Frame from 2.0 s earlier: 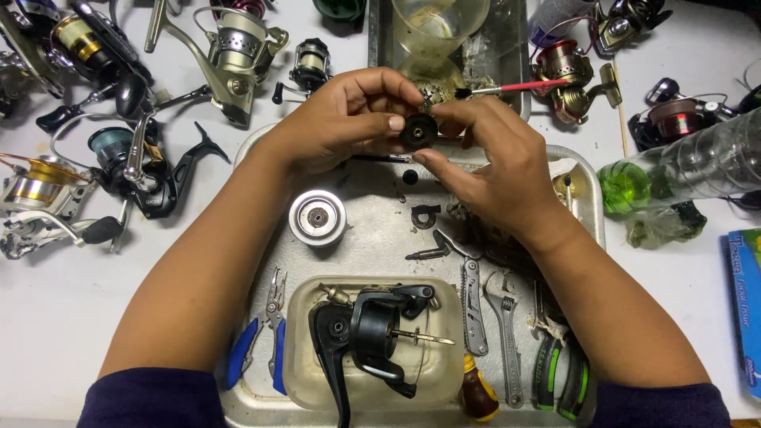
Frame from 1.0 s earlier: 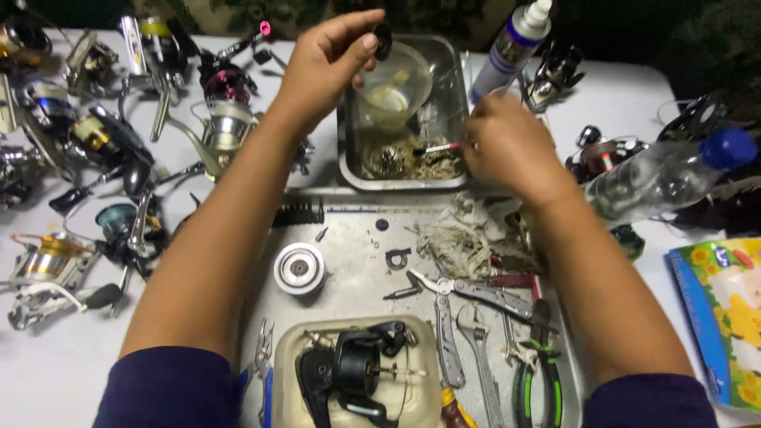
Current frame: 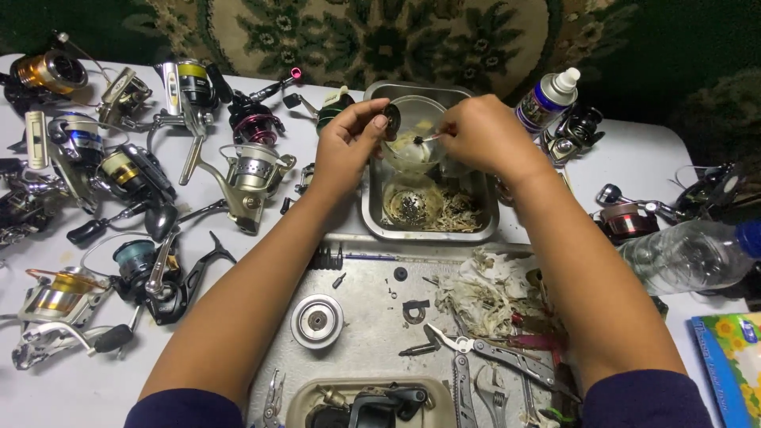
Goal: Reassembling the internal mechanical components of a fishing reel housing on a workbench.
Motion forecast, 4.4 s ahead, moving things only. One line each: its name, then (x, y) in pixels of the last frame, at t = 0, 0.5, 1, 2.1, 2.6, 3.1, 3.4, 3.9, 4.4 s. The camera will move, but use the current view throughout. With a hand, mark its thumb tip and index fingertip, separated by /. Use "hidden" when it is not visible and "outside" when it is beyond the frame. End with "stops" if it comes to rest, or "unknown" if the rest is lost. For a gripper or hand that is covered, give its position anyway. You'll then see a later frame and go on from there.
small black round reel part: (390, 120) (387, 116) (400, 120) (411, 123) (409, 119) (412, 121) (412, 122) (388, 107) (409, 126)
red-handled small brush: (447, 133) (458, 105) (457, 112) (462, 108) (463, 117) (458, 115) (460, 116) (506, 134) (493, 211)
left hand: (382, 117)/(386, 100) (376, 112)/(383, 100) (390, 119)/(394, 105) (404, 133)/(402, 107) (403, 133)/(400, 107) (404, 138)/(402, 111) (403, 137)/(402, 112) (383, 116)/(381, 96) (397, 127)/(396, 115)
right hand: (445, 140)/(443, 133) (453, 111)/(448, 102) (458, 108)/(454, 105) (465, 102)/(456, 106) (458, 113)/(453, 114) (454, 115)/(449, 114) (457, 115)/(450, 113) (498, 140)/(500, 132) (485, 214)/(488, 205)

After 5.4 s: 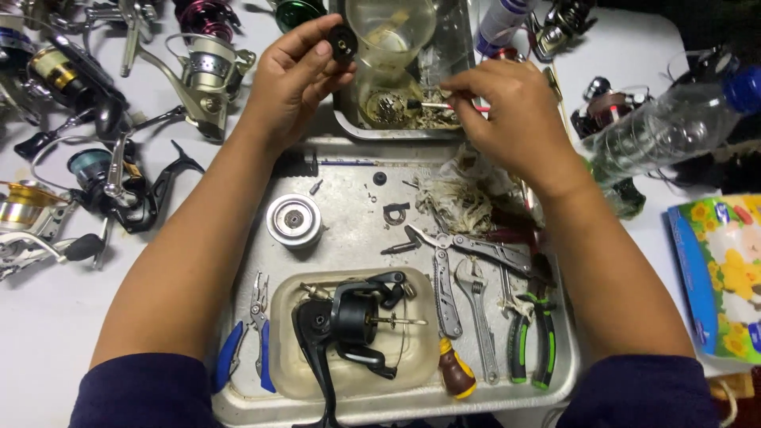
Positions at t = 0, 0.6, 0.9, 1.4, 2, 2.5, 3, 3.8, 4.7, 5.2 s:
small black round reel part: (342, 43) (346, 41) (346, 45) (342, 44) (343, 46) (356, 51) (382, 65) (383, 60) (388, 73) (389, 81)
red-handled small brush: (466, 107) (450, 87) (473, 80) stops
crumpled stained tissue: (478, 170) (478, 170) (478, 170) (478, 170) (516, 175) (503, 68) (425, 71) hidden hidden (423, 98)
left hand: (331, 52)/(337, 21) (340, 57)/(345, 22) (340, 57)/(341, 22) (339, 52)/(338, 36) (338, 54)/(339, 27) (346, 61)/(356, 29) (370, 73)/(381, 47) (373, 70)/(376, 44) (379, 80)/(385, 59) (379, 80)/(390, 64)
right hand: (455, 99)/(442, 86) (473, 124)/(459, 110) (512, 156)/(503, 148) (527, 204)/(518, 189) (549, 172)/(538, 156) (515, 36)/(496, 33) (398, 62)/(396, 42) (392, 72)/(384, 67) (397, 71)/(392, 69) (399, 67)/(395, 65)

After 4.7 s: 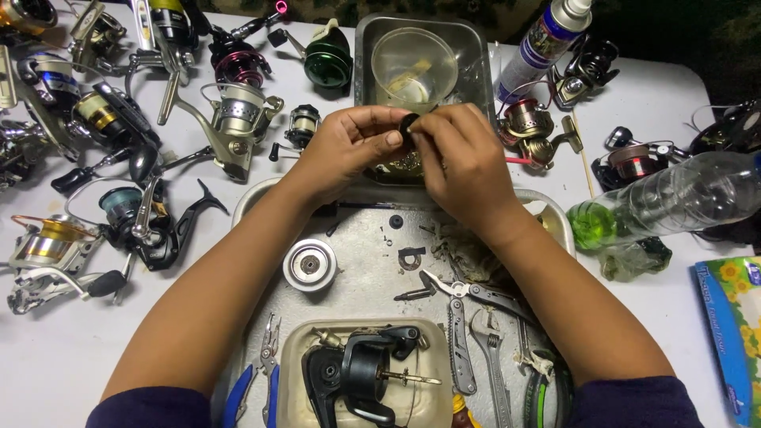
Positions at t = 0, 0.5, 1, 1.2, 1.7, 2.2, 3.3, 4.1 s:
small black round reel part: (410, 127) (411, 136) (410, 142) (409, 144) (412, 140) (415, 136) (406, 129) (408, 124)
crumpled stained tissue: hidden (443, 152) (442, 149) (441, 148) (440, 144) (450, 145) (462, 135) hidden
left hand: (401, 135)/(407, 113) (401, 136)/(412, 119) (404, 142)/(414, 124) (405, 142)/(415, 130) (405, 147)/(411, 121) (407, 148)/(412, 119) (394, 138)/(403, 113) (398, 136)/(402, 111)
right hand: (419, 128)/(414, 127) (421, 125)/(417, 123) (420, 126)/(415, 127) (416, 129)/(410, 130) (422, 129)/(418, 125) (429, 127)/(426, 125) (438, 121)/(436, 108) (419, 139)/(412, 137)

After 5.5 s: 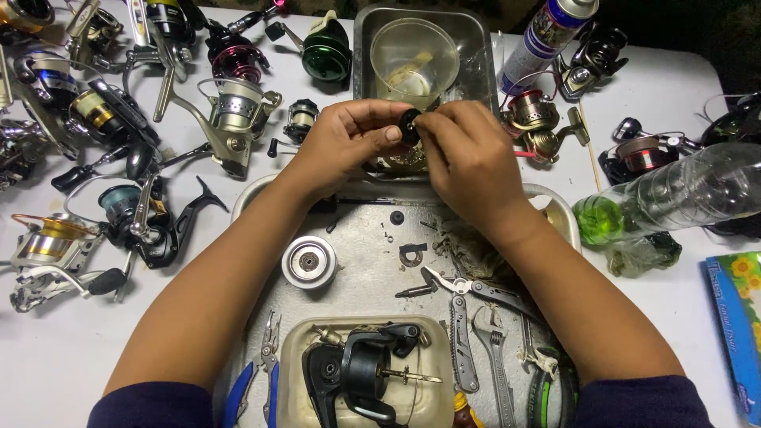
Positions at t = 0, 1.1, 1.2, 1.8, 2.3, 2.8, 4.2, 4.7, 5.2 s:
small black round reel part: (410, 125) (410, 131) (412, 131) (414, 124) (410, 123) (399, 112) (408, 124) stops
crumpled stained tissue: hidden hidden hidden (452, 133) (465, 126) (455, 127) (441, 155) (436, 157) (447, 151)
left hand: (401, 133)/(409, 109) (404, 139)/(411, 113) (406, 141)/(413, 114) (400, 133)/(410, 108) (395, 128)/(409, 109) (385, 118)/(397, 86) (400, 138)/(405, 99) (405, 142)/(408, 104) (408, 146)/(411, 109)
right hand: (425, 129)/(415, 126) (415, 131)/(411, 130) (420, 125)/(415, 124) (433, 114)/(431, 114) (444, 108)/(443, 103) (450, 105)/(444, 97) (416, 139)/(409, 137) (415, 147)/(411, 144) (417, 146)/(411, 141)

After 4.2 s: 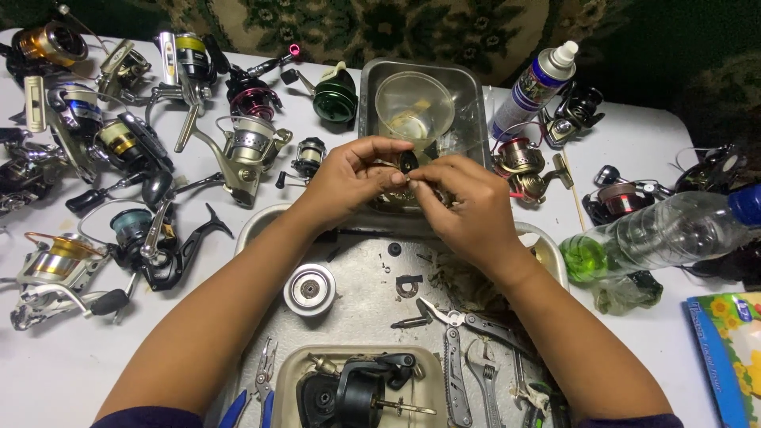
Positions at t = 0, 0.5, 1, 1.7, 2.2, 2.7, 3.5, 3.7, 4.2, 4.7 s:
small black round reel part: (408, 164) (408, 166) (411, 167) (415, 169) (413, 172) (415, 172) (407, 170) (404, 167) (407, 171) (411, 180)
crumpled stained tissue: (438, 193) (433, 194) (443, 189) (441, 175) (446, 180) (442, 182) (435, 178) (426, 182) (442, 181) (444, 184)
left hand: (401, 176)/(406, 142) (404, 180)/(408, 147) (408, 184)/(411, 151) (407, 182)/(414, 153) (405, 180)/(413, 155) (407, 182)/(416, 158) (397, 172)/(409, 152) (394, 170)/(406, 151) (402, 187)/(407, 154) (406, 189)/(416, 159)
right hand: (415, 177)/(409, 175) (414, 185)/(410, 182) (416, 184)/(411, 179) (428, 160)/(426, 154) (424, 163)/(422, 162) (426, 167)/(425, 167) (427, 164)/(417, 162) (425, 164)/(413, 164) (420, 169)/(418, 166) (424, 168)/(423, 170)

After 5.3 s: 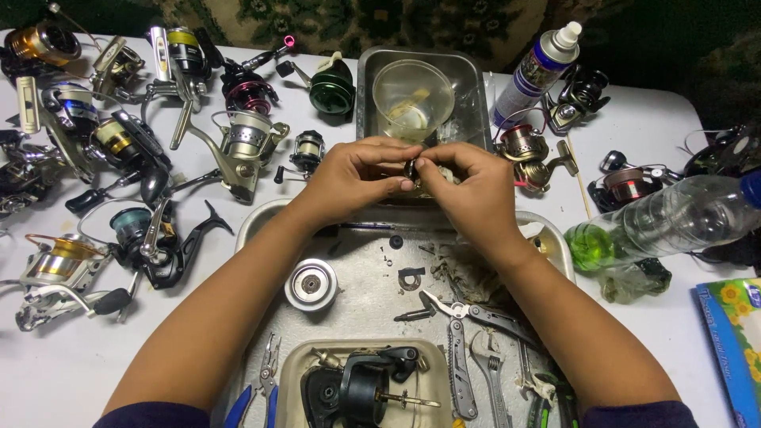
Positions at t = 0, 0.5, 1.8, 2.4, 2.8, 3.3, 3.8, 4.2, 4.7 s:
small black round reel part: (411, 170) (410, 170) (412, 168) (414, 167) (408, 169) (407, 162) (404, 155) (410, 156) (416, 163)
crumpled stained tissue: (444, 175) (440, 177) (446, 172) (448, 171) (440, 179) (448, 160) (452, 160) (450, 167) (450, 167)
left hand: (411, 187)/(416, 148) (409, 182)/(413, 149) (410, 180)/(416, 144) (412, 182)/(418, 145) (408, 175)/(416, 146) (395, 158)/(417, 143) (392, 152)/(417, 139) (399, 158)/(413, 133) (408, 174)/(417, 141)
right hand: (421, 163)/(418, 159) (412, 164)/(410, 160) (421, 158)/(417, 155) (422, 160)/(418, 158) (410, 165)/(408, 162) (441, 141)/(442, 134) (438, 144)/(439, 137) (425, 152)/(424, 150) (428, 150)/(426, 151)

